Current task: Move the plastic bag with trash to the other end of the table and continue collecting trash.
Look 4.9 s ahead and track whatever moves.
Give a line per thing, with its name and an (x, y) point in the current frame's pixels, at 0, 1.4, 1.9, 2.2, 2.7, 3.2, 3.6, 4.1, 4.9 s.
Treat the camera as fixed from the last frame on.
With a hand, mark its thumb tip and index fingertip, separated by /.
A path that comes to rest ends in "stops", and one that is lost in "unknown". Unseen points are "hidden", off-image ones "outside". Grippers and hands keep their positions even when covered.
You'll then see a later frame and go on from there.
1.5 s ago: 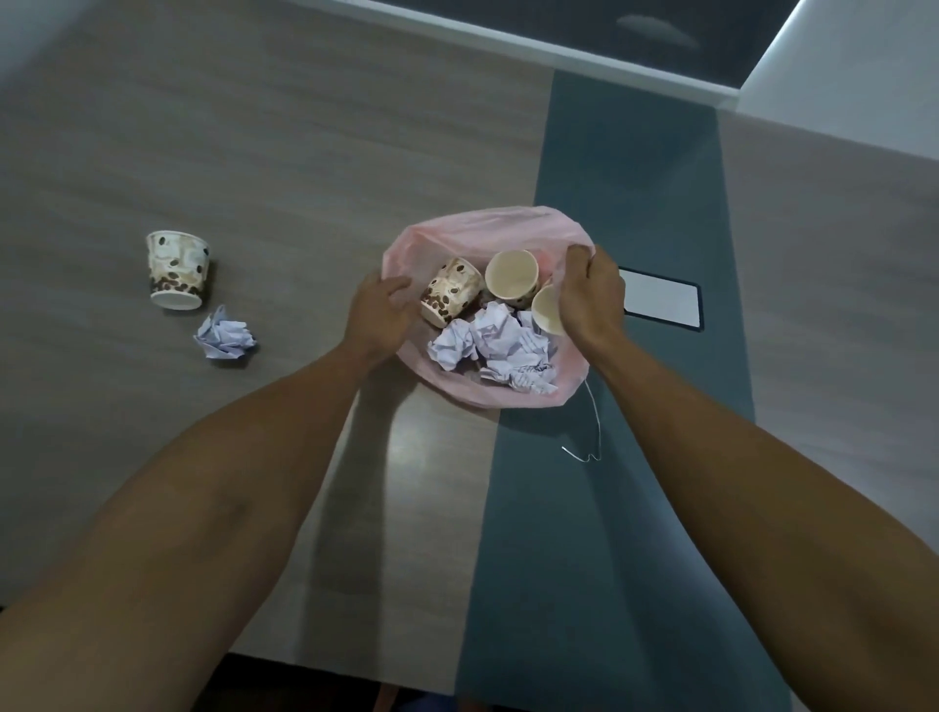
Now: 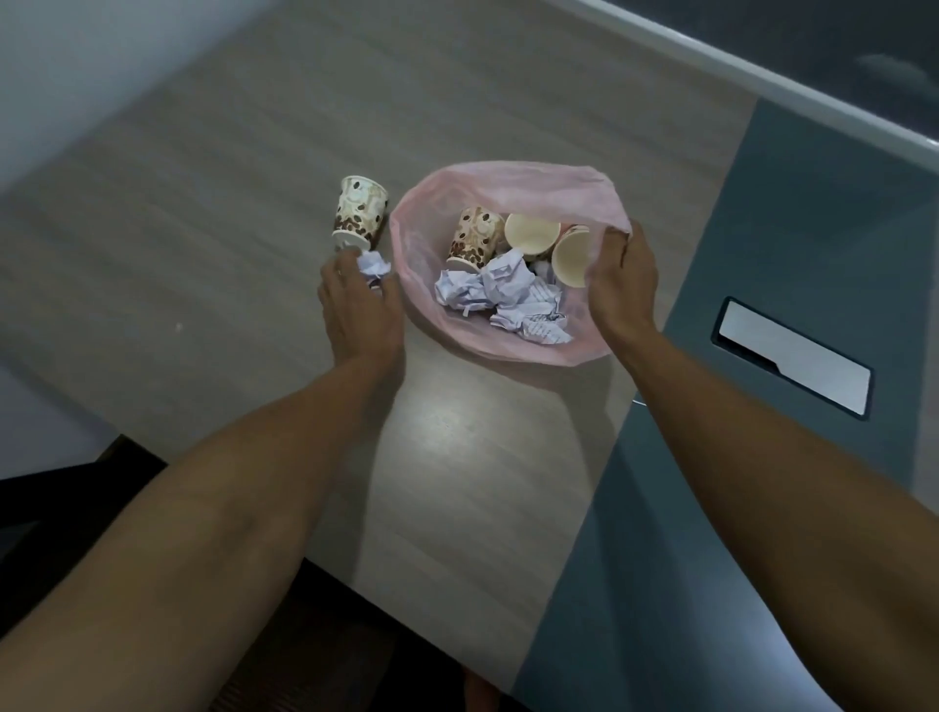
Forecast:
pink plastic trash bag: (508, 264) (494, 256) (511, 249) (512, 242) (531, 253) (531, 257) (532, 300) (521, 441) (509, 482)
patterned paper cup: (359, 211) (361, 199) (475, 199) (553, 234) (580, 278) (587, 284) (604, 355) (601, 472) (594, 479)
crumpled paper ball: (373, 267) (535, 233) (535, 233) (535, 233) (535, 233) (536, 245) (517, 291) (503, 396) hidden
left hand: (385, 280)/(355, 253) (384, 214)/(356, 179) (479, 237)/(445, 200) (541, 272)/(525, 234) (451, 232)/(455, 231) (419, 240)/(417, 177) (387, 284)/(368, 172) (390, 464)/(366, 361) (254, 571)/(242, 492)
right hand: (624, 229)/(603, 227) (594, 203)/(577, 200) (629, 199)/(609, 199) (643, 194)/(621, 194) (661, 215)/(638, 218) (689, 219)/(664, 228) (736, 252)/(697, 252) (702, 410)/(665, 403) (596, 585)/(613, 531)

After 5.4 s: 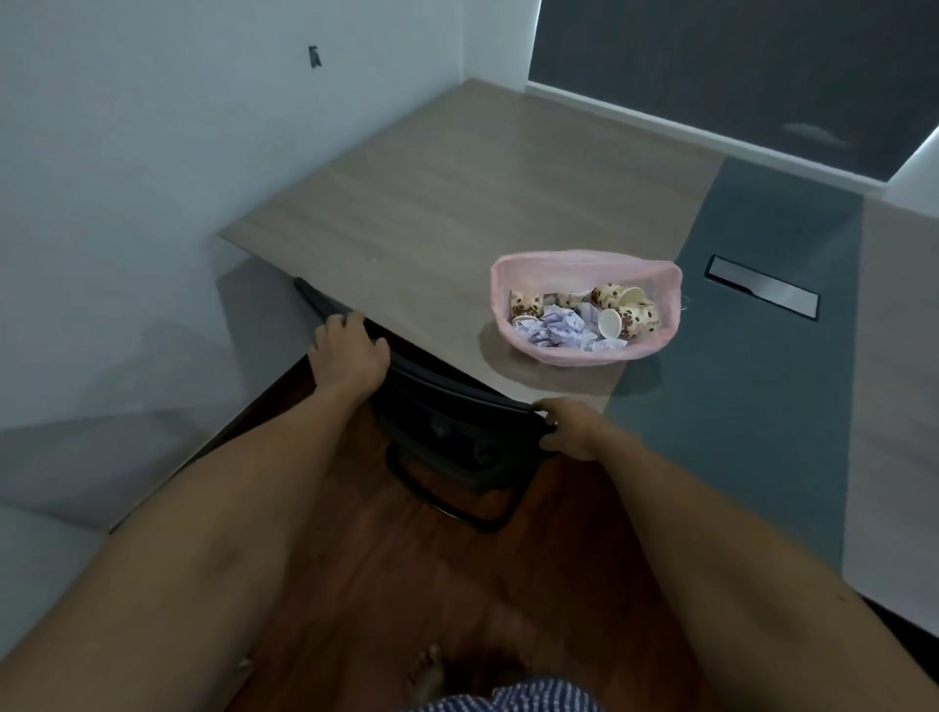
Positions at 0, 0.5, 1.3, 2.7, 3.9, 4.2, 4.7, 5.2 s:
black mesh chair: (440, 404) (437, 406) (332, 404) (326, 385) stops
crumpled paper ball: hidden hidden (343, 419) (343, 419) (351, 431) (376, 380) (512, 297) (568, 286)
crumpled paper ball: hidden hidden hidden hidden (375, 394) (424, 361) (586, 293) (602, 293)
left hand: (381, 337)/(358, 318) (396, 356)/(357, 334) (219, 347)/(210, 334) (348, 434)/(333, 431) (355, 445)/(349, 430) (385, 392)/(378, 378) (513, 303)/(511, 293) (566, 298)/(558, 286)
right hand: (546, 445)/(535, 409) (524, 429)/(524, 422) (333, 473)/(356, 486) (414, 403)/(408, 403) (380, 401)/(376, 393) (424, 368)/(424, 362) (580, 294)/(588, 298) (620, 292)/(622, 292)

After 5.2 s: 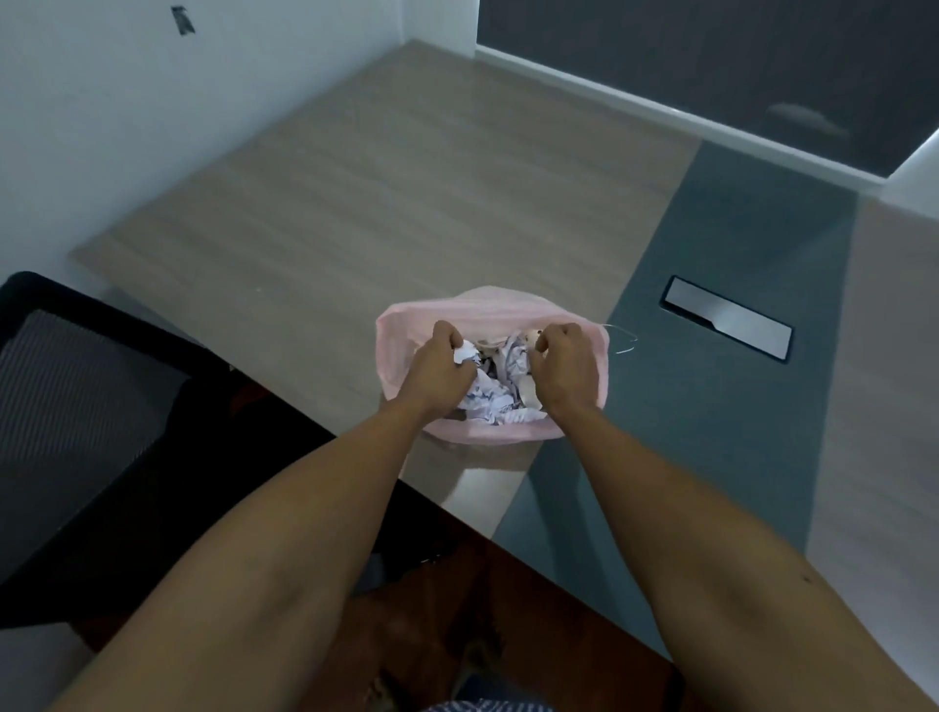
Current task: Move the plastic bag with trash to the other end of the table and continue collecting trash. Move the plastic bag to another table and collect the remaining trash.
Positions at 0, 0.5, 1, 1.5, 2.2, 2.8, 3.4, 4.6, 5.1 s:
patterned paper cup: (567, 376) (567, 376) (567, 376) (567, 376) (567, 376) (567, 376) (567, 376) (567, 376) (546, 389)
black mesh chair: (161, 462) (161, 462) (161, 462) (118, 502) (106, 497) (142, 539) (203, 511) (162, 495) (162, 495)
left hand: (465, 366)/(454, 350) (419, 348)/(422, 342) (136, 405)/(147, 394) outside outside (35, 466)/(27, 462) (158, 440)/(129, 440) (215, 429)/(220, 425) (380, 383)/(385, 363)
right hand: (538, 354)/(541, 353) (494, 343)/(499, 345) (333, 421)/(340, 421) (74, 607)/(111, 559) (7, 611)/(54, 578) (177, 591)/(209, 557) (320, 520)/(341, 509) (404, 481)/(423, 471) (548, 402)/(554, 382)

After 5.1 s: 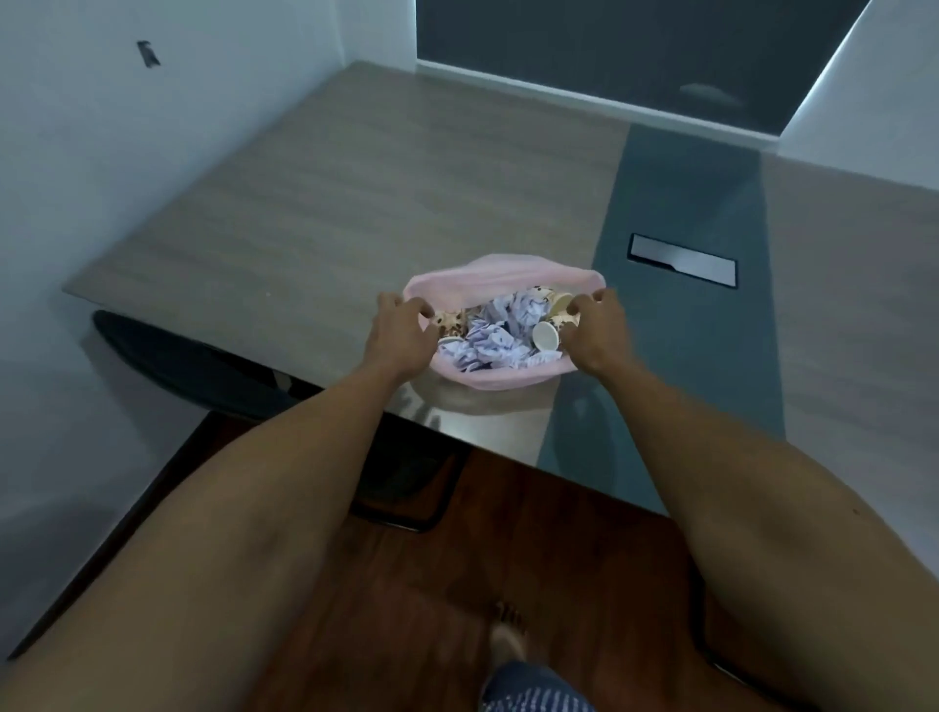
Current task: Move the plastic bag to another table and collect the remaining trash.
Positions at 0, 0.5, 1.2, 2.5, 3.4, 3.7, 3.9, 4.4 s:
pink plastic trash bag: (502, 320) (507, 320) (361, 224) outside outside outside outside outside
patterned paper cup: (553, 335) (548, 336) (420, 256) outside outside outside outside outside
left hand: (432, 332)/(430, 316) (451, 322)/(435, 286) (255, 272)/(217, 165) unknown
right hand: (572, 326)/(572, 312) (578, 287)/(578, 268) (454, 180)/(428, 110) outside outside outside outside outside

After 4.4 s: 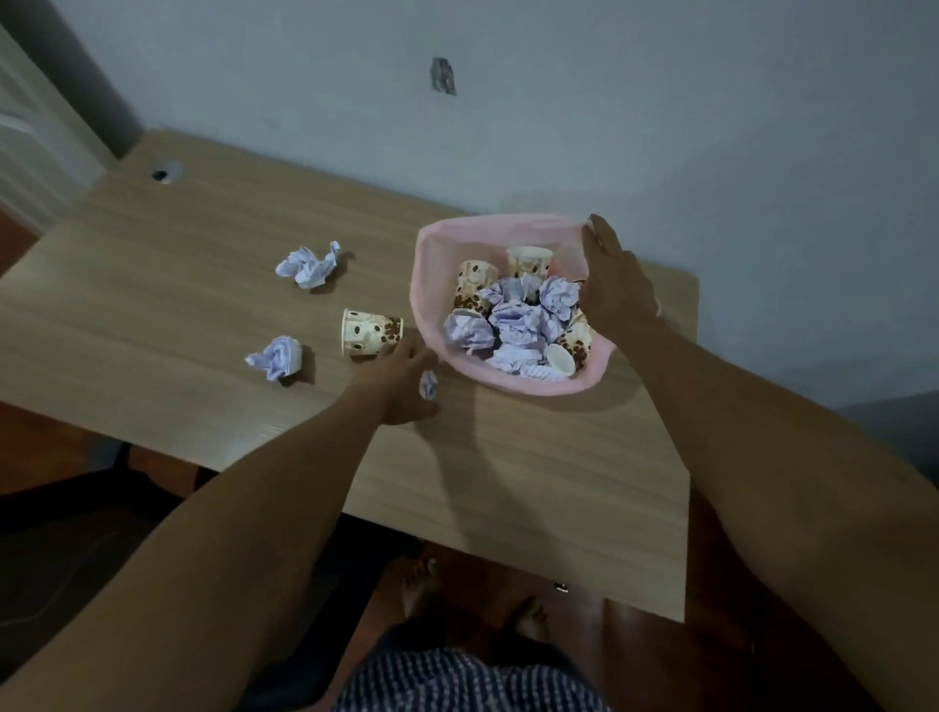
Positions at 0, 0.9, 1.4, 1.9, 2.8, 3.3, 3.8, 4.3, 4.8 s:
pink plastic trash bag: (511, 302) (513, 303) (505, 301) (501, 300) (503, 298) (480, 301) (473, 302) (490, 296) (502, 299)
crumpled paper ball: (427, 385) (557, 290) hidden hidden hidden hidden hidden hidden hidden
patterned paper cup: (371, 333) (371, 333) (381, 336) (382, 301) (514, 289) (500, 290) stops
crumpled paper ball: (276, 358) (276, 358) (276, 358) (276, 358) (276, 358) (304, 341) (333, 322) (533, 268) (549, 294)
left hand: (434, 408)/(429, 364) (559, 308)/(546, 258) (381, 315)/(379, 284) (383, 339)/(360, 285) (506, 290)/(489, 252) (318, 326)/(294, 301) (343, 344)/(315, 301) (529, 291)/(524, 240) (437, 315)/(428, 286)
right hand: (600, 287)/(591, 229) (625, 292)/(602, 227) (593, 289)/(574, 222) (585, 287)/(571, 223) (591, 287)/(575, 216) (550, 279)/(540, 215) (552, 292)/(539, 225) (580, 273)/(568, 212) (584, 283)/(586, 227)

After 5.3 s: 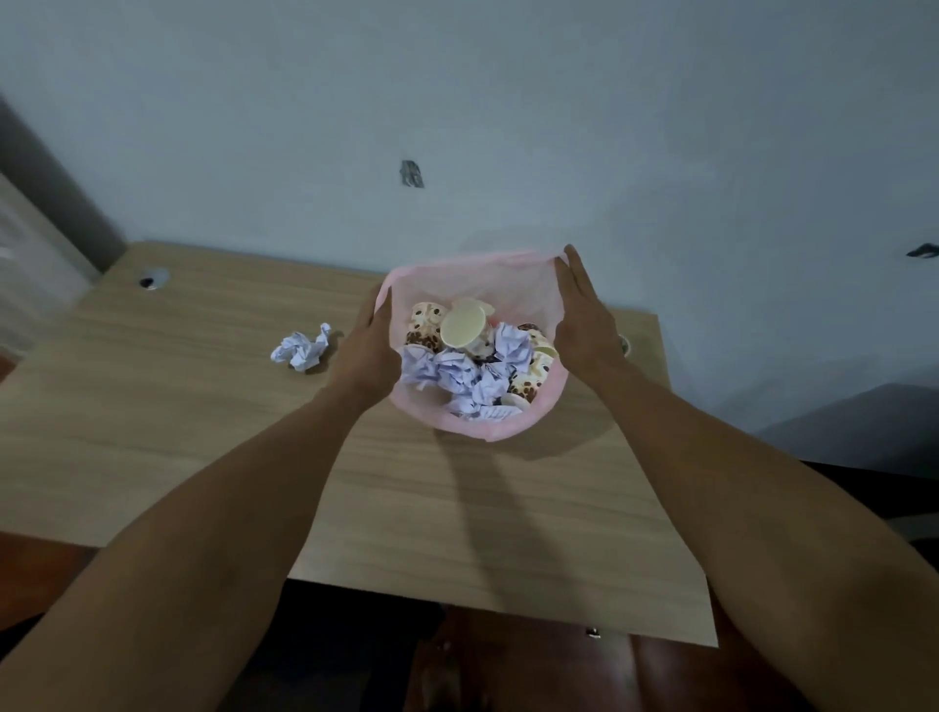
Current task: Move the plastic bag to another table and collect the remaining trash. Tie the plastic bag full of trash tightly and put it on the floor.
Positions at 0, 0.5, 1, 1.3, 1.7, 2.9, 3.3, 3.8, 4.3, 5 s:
pink plastic trash bag: (475, 344) (425, 350) (383, 358) (370, 354) (376, 356) (363, 355) (355, 347) (318, 330) (307, 337) (299, 330)
patterned paper cup: (528, 379) (483, 389) (431, 404) (431, 404) (431, 404) (431, 404) (424, 395) hidden hidden hidden
patterned paper cup: (468, 326) (423, 332) (379, 339) (379, 339) (379, 339) (379, 339) (362, 332) hidden hidden hidden
crumpled paper ball: (512, 346) (470, 355) (434, 361) (434, 361) (434, 361) (434, 361) (417, 352) hidden hidden hidden
crumpled paper ball: (301, 348) (301, 348) (301, 348) (295, 343) (258, 302) (401, 316) hidden hidden hidden hidden
left hand: (383, 356)/(389, 284) (327, 359)/(332, 279) (279, 351)/(283, 324) (288, 369)/(295, 327) (266, 319)/(256, 302) (300, 352)/(289, 322) (264, 275)/(263, 283) (163, 242)/(160, 258) (146, 232)/(144, 224) (137, 219)/(144, 203)
right hand: (578, 333)/(560, 261) (532, 345)/(515, 265) (472, 361)/(464, 287) (452, 349)/(441, 279) (454, 357)/(444, 286) (453, 353)/(442, 292) (489, 320)/(509, 314) (498, 319)/(507, 307) (500, 296)/(503, 293) (510, 307)/(504, 294)

